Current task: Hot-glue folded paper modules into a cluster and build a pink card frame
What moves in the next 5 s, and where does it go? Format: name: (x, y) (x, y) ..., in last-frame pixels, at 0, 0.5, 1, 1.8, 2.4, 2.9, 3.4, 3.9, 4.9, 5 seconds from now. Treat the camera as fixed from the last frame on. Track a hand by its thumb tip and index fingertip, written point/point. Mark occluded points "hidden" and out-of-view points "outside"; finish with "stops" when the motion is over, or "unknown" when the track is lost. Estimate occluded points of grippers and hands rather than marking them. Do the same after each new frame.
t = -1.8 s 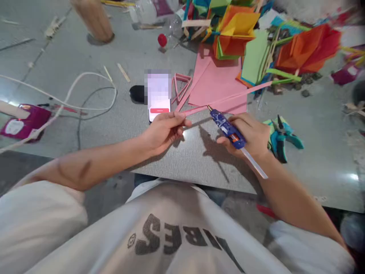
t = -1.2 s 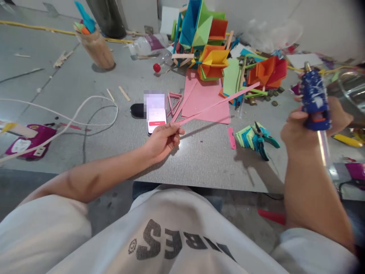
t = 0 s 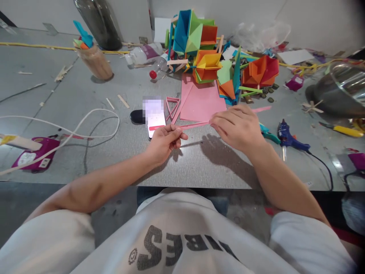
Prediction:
long pink card strip: (220, 120) (212, 133) (206, 138) (212, 149) (214, 144) (212, 145) (213, 143) (220, 128) (223, 117) (225, 118)
left hand: (187, 127)/(179, 133) (187, 123)/(183, 128) (188, 129)/(179, 136) (198, 159)/(191, 163) (191, 139)/(187, 147) (188, 143)/(189, 141) (195, 132)/(183, 151) (197, 153)/(192, 159) (197, 149)/(196, 158) (196, 149)/(196, 156)
right hand: (213, 123)/(208, 123) (209, 135)/(202, 135) (208, 141)/(198, 141) (206, 154)/(194, 159) (208, 148)/(199, 153) (206, 148)/(199, 154) (207, 147)/(198, 152) (209, 142)/(204, 144) (192, 141)/(197, 150) (193, 140)/(196, 150)

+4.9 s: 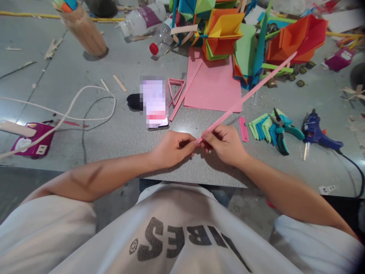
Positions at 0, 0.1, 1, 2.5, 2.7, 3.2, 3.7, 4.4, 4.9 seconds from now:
long pink card strip: (237, 105) (240, 105) (235, 112) (236, 102) (232, 99) (231, 96) (226, 97) (224, 109) (235, 108)
left hand: (201, 142)/(199, 152) (200, 142)/(199, 150) (196, 140)/(193, 149) (195, 138)/(192, 147) (194, 135)/(195, 142) (196, 134)/(194, 142) (194, 142)/(191, 149) (197, 143)/(195, 151) (197, 146)/(196, 152)
right hand: (196, 133)/(201, 144) (197, 132)/(200, 144) (199, 134)/(204, 137) (198, 138)/(206, 140) (206, 126)/(217, 138) (200, 133)/(208, 128) (204, 130)/(204, 132) (209, 129)/(207, 130) (226, 109)/(224, 124)

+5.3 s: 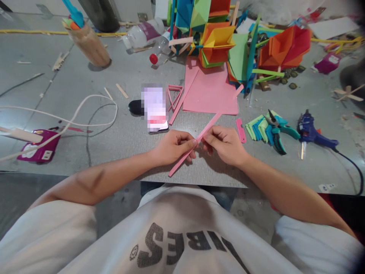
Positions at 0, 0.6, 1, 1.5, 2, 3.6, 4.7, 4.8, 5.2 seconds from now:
long pink card strip: (204, 133) (202, 140) (202, 137) (202, 138) (199, 138) (188, 107) stops
teal-handled pliers: (278, 129) (278, 129) (278, 129) (278, 129) (278, 129) (278, 129) (278, 129) (278, 129) (273, 122)
left hand: (205, 143)/(196, 150) (197, 149)/(190, 159) (200, 147)/(193, 152) (200, 148)/(193, 152) (200, 146)/(192, 151) (204, 163)/(208, 153) unknown
right hand: (201, 130)/(207, 143) (201, 124)/(208, 135) (226, 104)/(222, 120) (229, 102)/(231, 111) (228, 101)/(220, 113) (207, 107)/(202, 95) (274, 150)/(274, 144) (273, 148)/(275, 141) (269, 130)/(274, 116)

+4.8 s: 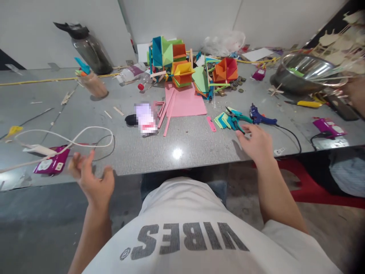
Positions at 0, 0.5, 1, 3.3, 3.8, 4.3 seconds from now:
blue folded paper module: hidden hidden hidden (230, 114) (231, 124) (186, 142)
light green folded paper module: hidden hidden hidden (231, 122) (234, 128) (195, 145)
right hand: (237, 133)/(238, 128) (232, 121)/(234, 112) (235, 119)/(235, 111) (237, 118)/(240, 111) (232, 124)/(232, 122) (210, 124)/(209, 122)

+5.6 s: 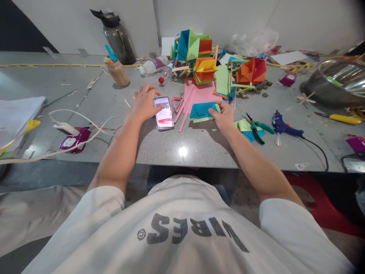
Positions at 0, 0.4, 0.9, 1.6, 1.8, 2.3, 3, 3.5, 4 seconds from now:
left hand: (160, 107)/(160, 97) (164, 98)/(159, 92) (169, 101)/(156, 90) (161, 92)/(157, 96) (167, 99)/(167, 103) (160, 91)/(156, 99) (173, 105)/(173, 109) (157, 107)/(162, 106) (159, 102)/(161, 103)
right hand: (208, 110)/(212, 105) (206, 111)/(210, 107) (204, 112)/(208, 107) (204, 112)/(207, 106) (204, 113)/(206, 107) stops

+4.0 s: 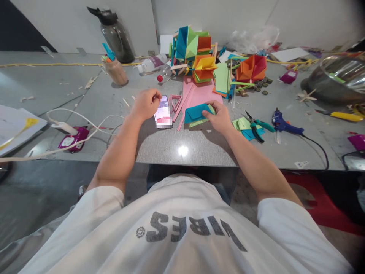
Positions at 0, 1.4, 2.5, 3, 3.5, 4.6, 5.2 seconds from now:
blue hot glue gun: (281, 123) (281, 123) (281, 123) (281, 123) (281, 123) (281, 123) (268, 109)
blue folded paper module: (197, 113) (183, 115) (187, 116) (198, 126) (194, 123) (189, 124) (191, 123)
light green folded paper module: (200, 121) (200, 121) (199, 116) (198, 131) (192, 115) (201, 128) (203, 126)
left hand: (158, 101)/(159, 101) (182, 115)/(178, 111) (190, 115)/(189, 113) (198, 125)/(193, 127) (195, 123)/(190, 129) (186, 115)/(196, 121) (187, 113)/(198, 121)
right hand: (201, 113)/(204, 106) (199, 121)/(201, 114) (198, 109)/(206, 105) (194, 116)/(199, 111) (215, 103)/(203, 111) (272, 87)/(267, 86) unknown

